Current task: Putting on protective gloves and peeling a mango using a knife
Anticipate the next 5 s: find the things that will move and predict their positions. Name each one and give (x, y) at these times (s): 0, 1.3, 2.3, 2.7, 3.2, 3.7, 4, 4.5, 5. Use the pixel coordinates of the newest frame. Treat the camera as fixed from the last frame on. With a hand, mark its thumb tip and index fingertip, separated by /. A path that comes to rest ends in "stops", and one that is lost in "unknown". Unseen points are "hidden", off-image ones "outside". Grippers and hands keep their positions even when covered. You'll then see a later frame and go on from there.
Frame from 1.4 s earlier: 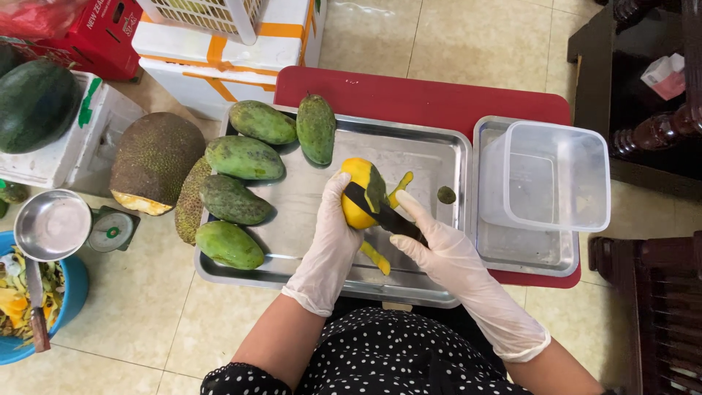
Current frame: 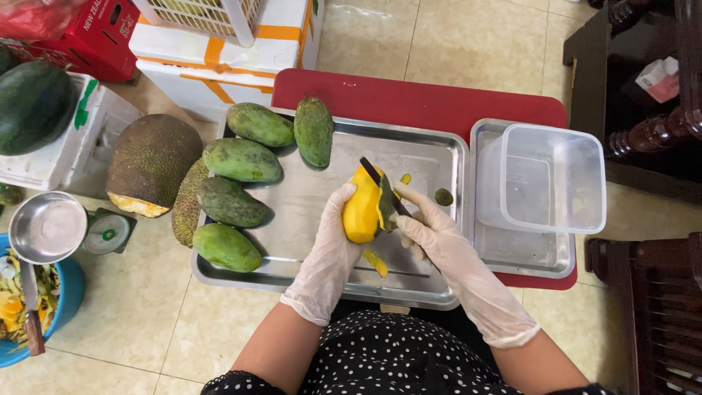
partly peeled mango: (367, 205) (380, 229) (368, 222) (365, 208) (365, 202) (372, 200) (371, 195) stops
black-bladed knife: (393, 200) (415, 217) (420, 207) (395, 222) (387, 238) (378, 212) (380, 206) (383, 194) (391, 192)
left hand: (360, 181)/(362, 174) (381, 210)/(391, 205) (367, 201)/(374, 203) (354, 185)/(366, 188) (357, 182)/(373, 186) (357, 178)/(369, 181) (359, 168)/(369, 176) (368, 170)/(370, 175) (371, 165)/(374, 171)
right hand: (396, 216)/(395, 187) (412, 217)/(403, 183) (417, 220)/(425, 182) (402, 244)/(398, 193) (393, 258)/(393, 207) (385, 232)/(386, 184) (383, 224)/(389, 174) (383, 214)/(391, 168) (391, 208)/(400, 164)

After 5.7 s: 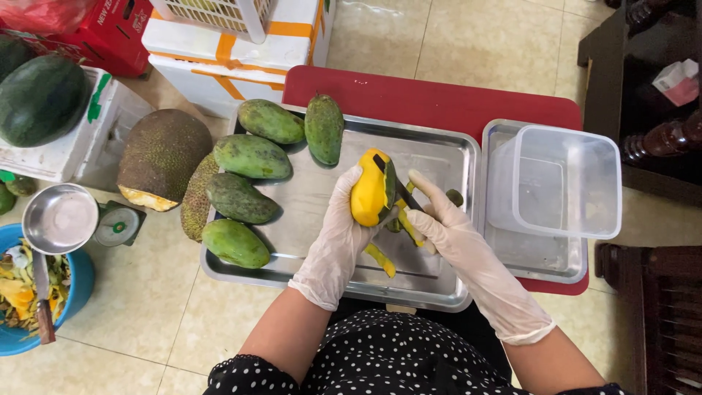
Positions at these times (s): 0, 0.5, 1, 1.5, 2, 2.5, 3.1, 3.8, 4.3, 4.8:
partly peeled mango: (374, 189) (388, 199) (380, 197) (377, 195) (374, 198) (368, 190) (381, 188) (365, 167) (374, 167) (385, 171)
black-bladed knife: (407, 196) (410, 185) (414, 205) (415, 201) (417, 200) (419, 203) (433, 207) (406, 192) (395, 195) (389, 177)
left hand: (365, 164)/(374, 172) (386, 175)/(394, 169) (377, 180)/(378, 166) (370, 180)/(374, 166) (365, 179)/(376, 173) (364, 168)/(381, 171) (368, 162)/(392, 173) (352, 141)/(360, 151) (367, 138)/(371, 152) (381, 140)/(385, 150)
right hand: (409, 210)/(413, 175) (411, 201)/(412, 168) (416, 217)/(426, 174) (412, 211)/(420, 172) (413, 197)/(409, 166) (409, 184)/(403, 159) (427, 192)/(424, 175) (411, 210)/(414, 158) (404, 216)/(413, 165) (398, 197)/(403, 152)

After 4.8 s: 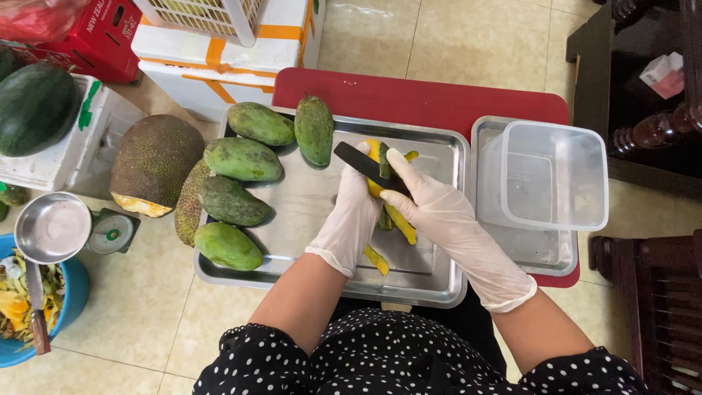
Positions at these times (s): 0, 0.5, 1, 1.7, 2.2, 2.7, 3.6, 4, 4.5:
black-bladed knife: (380, 174) (384, 173) (388, 169) (392, 161) (396, 162) (403, 174) (423, 174) (425, 191) (399, 210)
left hand: (371, 138)/(375, 149) (371, 139)/(373, 147) (374, 142)/(374, 146) (371, 142)/(374, 146) (374, 148)/(377, 147) (366, 154)/(376, 153) (360, 149)/(374, 155) (346, 147)/(366, 158) (362, 138)/(378, 154)
right hand: (389, 194)/(393, 150) (389, 190)/(397, 149) (390, 186)/(397, 150) (387, 175)/(389, 146) (394, 175)/(396, 149) (402, 181)/(401, 158) (419, 196)/(437, 149) (436, 214)/(442, 172) (409, 235)/(414, 182)

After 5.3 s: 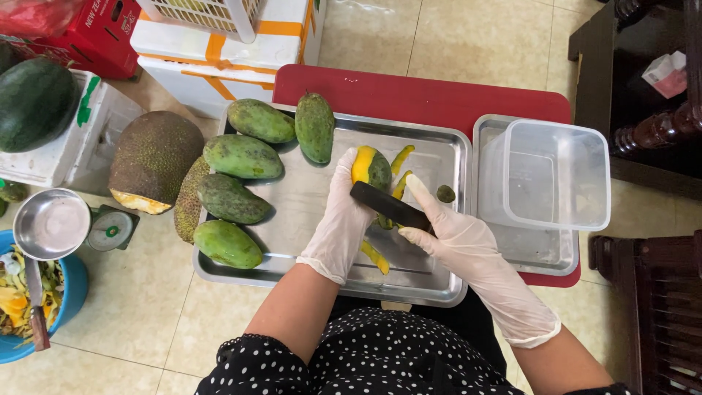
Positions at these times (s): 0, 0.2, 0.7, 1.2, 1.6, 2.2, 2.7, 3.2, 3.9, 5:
partly peeled mango: (371, 174) (380, 176) (368, 170) (374, 172) (382, 177) (379, 182) (376, 173) (381, 179) (385, 191) (378, 213)
black-bladed knife: (395, 208) (392, 191) (395, 189) (398, 180) (402, 172) (401, 174) (405, 185) (408, 182) (409, 173) (427, 177)
left hand: (361, 144)/(372, 154) (363, 146)/(373, 154) (355, 145)/(365, 155) (365, 147)/(372, 151) (373, 154)/(381, 160) (372, 161)/(381, 156) (375, 155)/(370, 146) (378, 165)/(375, 156) (380, 176)/(380, 168) (373, 197)/(401, 203)
right hand: (404, 231)/(409, 178) (398, 213)/(406, 164) (392, 206)/(403, 164) (396, 191)/(407, 158) (398, 185)/(404, 152) (399, 188)/(402, 157) (402, 196)/(420, 148) (405, 180)/(416, 146) (404, 180)/(411, 151) (427, 185)/(429, 163)

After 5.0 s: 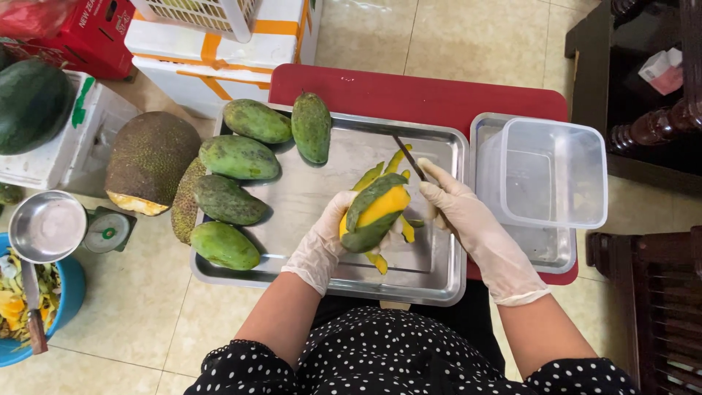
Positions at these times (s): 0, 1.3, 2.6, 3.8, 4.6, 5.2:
partly peeled mango: (374, 213) (367, 229) (361, 182) (371, 176) (372, 176) (376, 179)
black-bladed knife: (422, 177) (422, 199) (391, 218) (383, 192) (400, 192) (406, 183)
left hand: (368, 197)/(396, 202) (355, 206)/(396, 217) (349, 161)/(360, 170) (359, 156)/(366, 164) (368, 154)/(359, 160) (367, 160)/(372, 165)
right hand: (422, 184)/(424, 162) (416, 218)/(411, 182) (399, 241)/(403, 190) (383, 212)/(396, 160) (398, 201)/(411, 161) (401, 191)/(409, 160)

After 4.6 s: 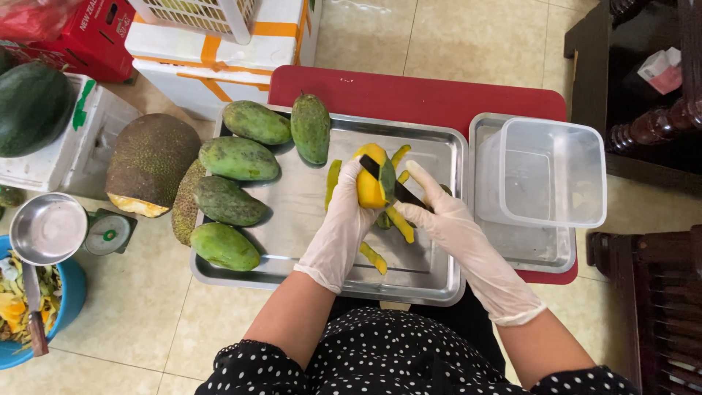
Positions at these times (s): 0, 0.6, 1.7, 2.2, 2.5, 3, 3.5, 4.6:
partly peeled mango: (373, 177) (377, 180) (383, 204) (363, 195) (362, 187) (362, 186) (363, 189) (373, 185)
black-bladed knife: (400, 192) (407, 183) (422, 173) (439, 166) (433, 173) (392, 227) (392, 226) (386, 190)
left hand: (369, 154)/(360, 160) (367, 160)/(373, 165) (372, 183)/(395, 191) (349, 168)/(361, 172) (340, 162)/(366, 174) (350, 164)/(372, 175) (351, 168)/(370, 181) (364, 164)/(371, 170)
right hand: (398, 201)/(411, 161) (402, 192)/(410, 160) (418, 180)/(425, 152) (438, 192)/(460, 141) (432, 198)/(456, 142) (397, 251)/(404, 193) (401, 251)/(406, 196) (389, 211)/(402, 165)

